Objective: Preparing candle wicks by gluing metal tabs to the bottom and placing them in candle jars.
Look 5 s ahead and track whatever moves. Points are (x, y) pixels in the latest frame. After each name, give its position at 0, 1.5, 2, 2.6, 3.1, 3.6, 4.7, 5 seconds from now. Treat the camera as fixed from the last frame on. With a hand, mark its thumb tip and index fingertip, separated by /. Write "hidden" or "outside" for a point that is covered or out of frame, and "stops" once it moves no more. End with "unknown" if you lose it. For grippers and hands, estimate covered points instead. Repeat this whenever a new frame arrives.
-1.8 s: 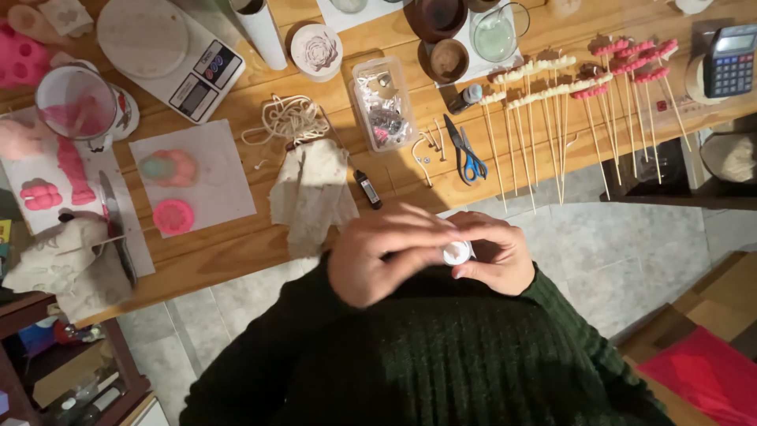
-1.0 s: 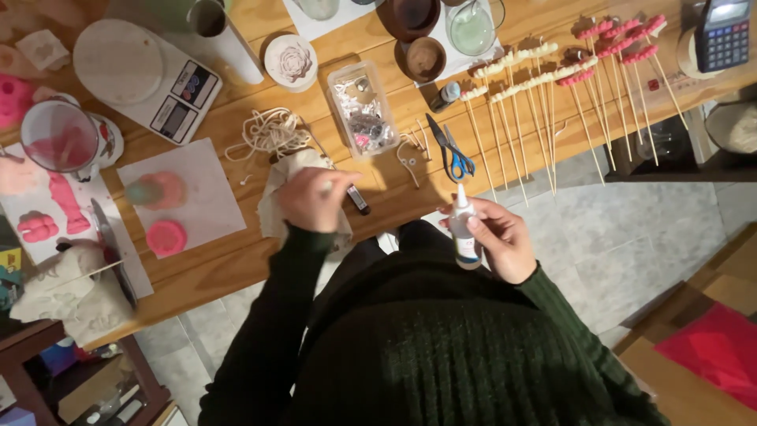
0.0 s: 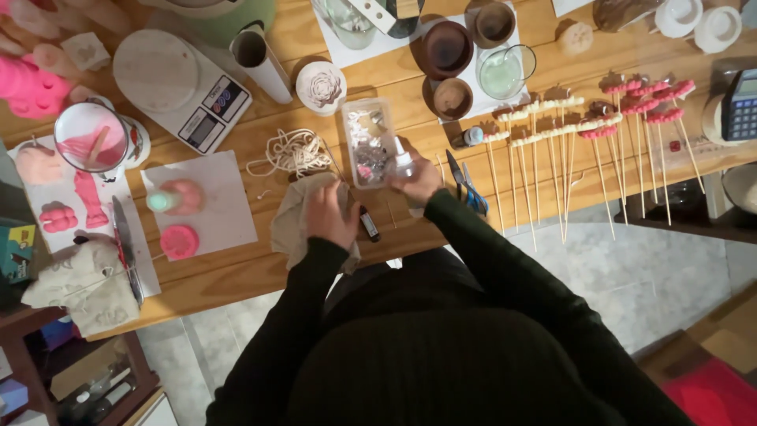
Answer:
clear glue bottle with white nozzle: (405, 163) (556, 241) (546, 239) (546, 240) (553, 238) (702, 264) (632, 249) (621, 275)
white wick with metal tab: hidden (425, 171) (425, 171) hidden hidden (483, 276) (429, 259) (440, 259)
left hand: (358, 204)/(338, 180) (429, 202)/(430, 200) (436, 214)/(431, 214) (432, 185)/(436, 182) (442, 173)/(440, 170) (496, 265)/(503, 258) (435, 249)/(435, 236) (457, 257)/(454, 245)
right hand: (398, 161)/(396, 146) (588, 233)/(577, 240) (570, 232)/(564, 232) (558, 237)/(562, 232) (557, 239)/(566, 230) outside/(739, 239) (642, 233)/(649, 224) (670, 261)/(638, 248)

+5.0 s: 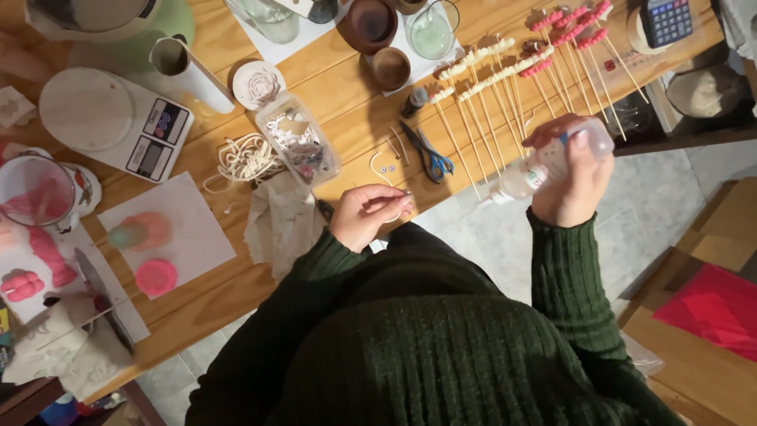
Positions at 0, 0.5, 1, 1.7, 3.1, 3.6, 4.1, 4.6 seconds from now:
clear glue bottle with white nozzle: (548, 163) (547, 173) (549, 175) (511, 181) (521, 184) (525, 185) stops
white wick with metal tab: (395, 211) (401, 212) (395, 215) (422, 232) (432, 237) stops
left hand: (409, 203)/(406, 195) (414, 203)/(414, 198) (402, 210)/(410, 208) (427, 236)/(428, 230) (432, 244)/(432, 234) stops
right hand: (581, 132)/(556, 135) (596, 132)/(560, 141) (621, 132)/(581, 137) (601, 125)/(531, 160) (598, 124)/(535, 168) (602, 129)/(540, 172) (602, 135)/(540, 175) (604, 140)/(543, 178)

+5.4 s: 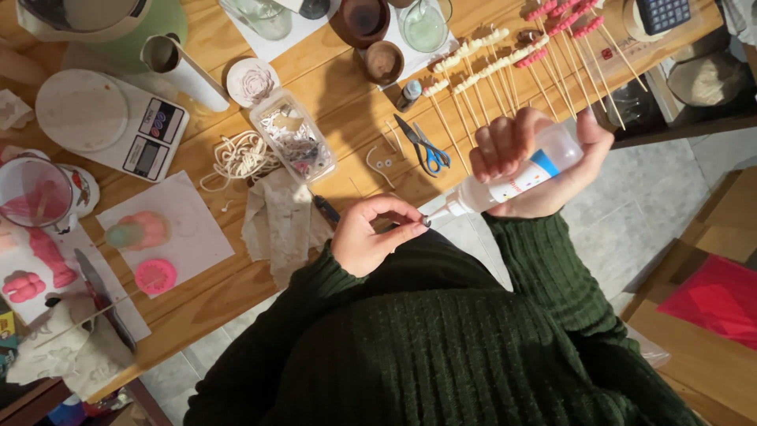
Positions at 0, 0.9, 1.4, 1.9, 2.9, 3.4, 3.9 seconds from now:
clear glue bottle with white nozzle: (516, 172) (525, 153) (524, 156) (507, 122) (496, 146) (525, 98) (362, 128)
white wick with metal tab: (422, 221) (417, 210) (408, 203) (405, 202) (408, 197) (390, 183) (328, 183)
left hand: (424, 231)/(420, 221) (414, 222)/(413, 213) (410, 213)/(408, 204) (408, 210)/(405, 204) (413, 206)/(405, 197) (396, 194)/(390, 181) (338, 193)/(328, 183)
right hand: (593, 119)/(531, 159) (621, 120)/(544, 124) (573, 120)/(534, 125) (581, 85)/(554, 87) (575, 97)/(524, 115) (585, 97)/(531, 98) (352, 150)/(364, 120)

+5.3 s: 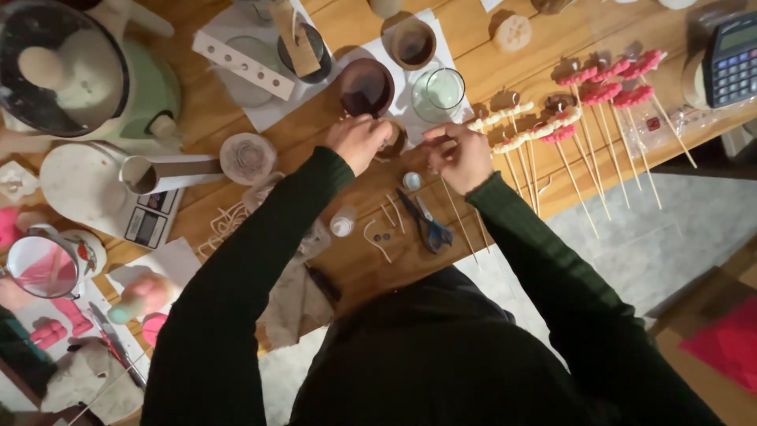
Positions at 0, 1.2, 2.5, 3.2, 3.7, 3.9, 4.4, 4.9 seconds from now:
left hand: (382, 139)/(383, 139) (388, 144)/(389, 135) (366, 170)/(377, 162) (367, 172)/(378, 165) (373, 173)/(376, 167) (367, 174)/(371, 164) (305, 254)/(297, 247) (365, 291)/(366, 288)
right hand: (429, 157)/(426, 139) (418, 160)/(417, 145) (401, 173)/(391, 157) (398, 174)/(391, 159) (396, 168)/(392, 161) (400, 167)/(395, 158) (442, 228)/(445, 224) (415, 256)/(421, 245)

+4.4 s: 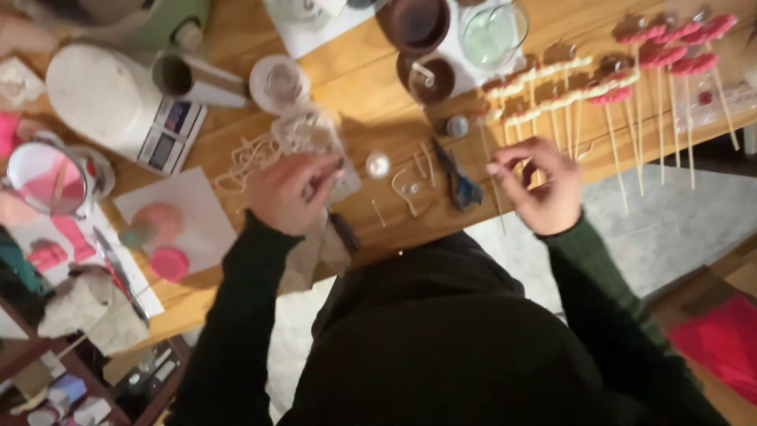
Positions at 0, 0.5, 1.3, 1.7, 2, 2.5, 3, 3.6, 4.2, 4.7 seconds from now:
clear glue bottle with white nozzle: (377, 164) (377, 164) (377, 164) (377, 164) (377, 164) (377, 164) (377, 164) (368, 168) (628, 295) (676, 336)
short white wick with metal tab: (419, 164) (419, 164) (419, 164) (419, 164) (419, 164) (413, 176) (397, 254) (343, 251) (357, 297) (365, 339)
left hand: (343, 173)/(336, 164) (386, 234)/(388, 232) (386, 246)/(389, 245) (387, 245)/(388, 245) (388, 241)/(387, 241) (393, 238)/(391, 232) (397, 252)/(403, 247) (359, 241)/(361, 233) (363, 284)/(370, 275) (375, 313)/(369, 306)
right hand: (488, 168)/(494, 162) (436, 211)/(444, 201) (428, 201)/(436, 189) (438, 204)/(445, 199) (432, 206)/(438, 200) (414, 186)/(422, 182) (408, 238)/(409, 238) (359, 177)/(372, 152) (642, 322)/(659, 257) outside/(742, 299)

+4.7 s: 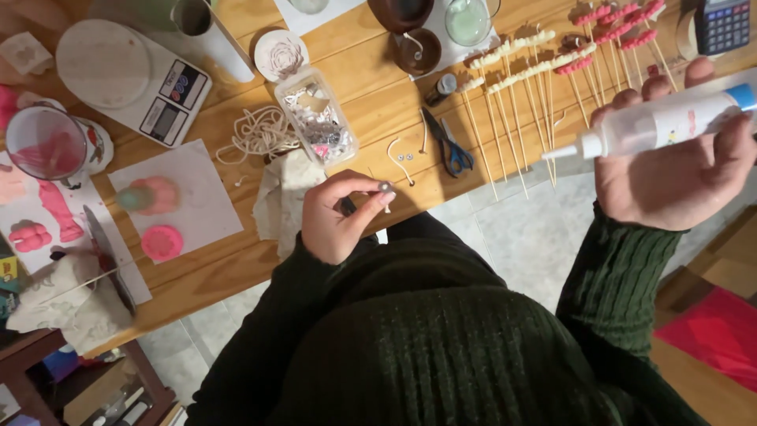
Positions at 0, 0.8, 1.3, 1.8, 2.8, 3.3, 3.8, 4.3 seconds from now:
clear glue bottle with white nozzle: (662, 122) (603, 196) (602, 207) (603, 207) (617, 221) (624, 223) (678, 157) (704, 165)
short white wick with metal tab: (386, 196) (457, 236) (460, 237) (462, 240) (464, 242) (467, 244) (475, 209) (477, 206)
left hand: (388, 200)/(382, 192) (449, 243)/(452, 236) (453, 246)/(454, 238) (454, 249)/(454, 241) (456, 249)/(457, 240) (461, 249)/(462, 241) (466, 218)/(466, 209) (468, 218)/(468, 205)
right hand: (738, 128)/(702, 67) (642, 131)/(613, 185) (650, 141)/(604, 197) (652, 136)/(601, 201) (669, 150)/(613, 206) (678, 142)/(619, 203) (721, 58)/(662, 112) (740, 68)/(671, 111)

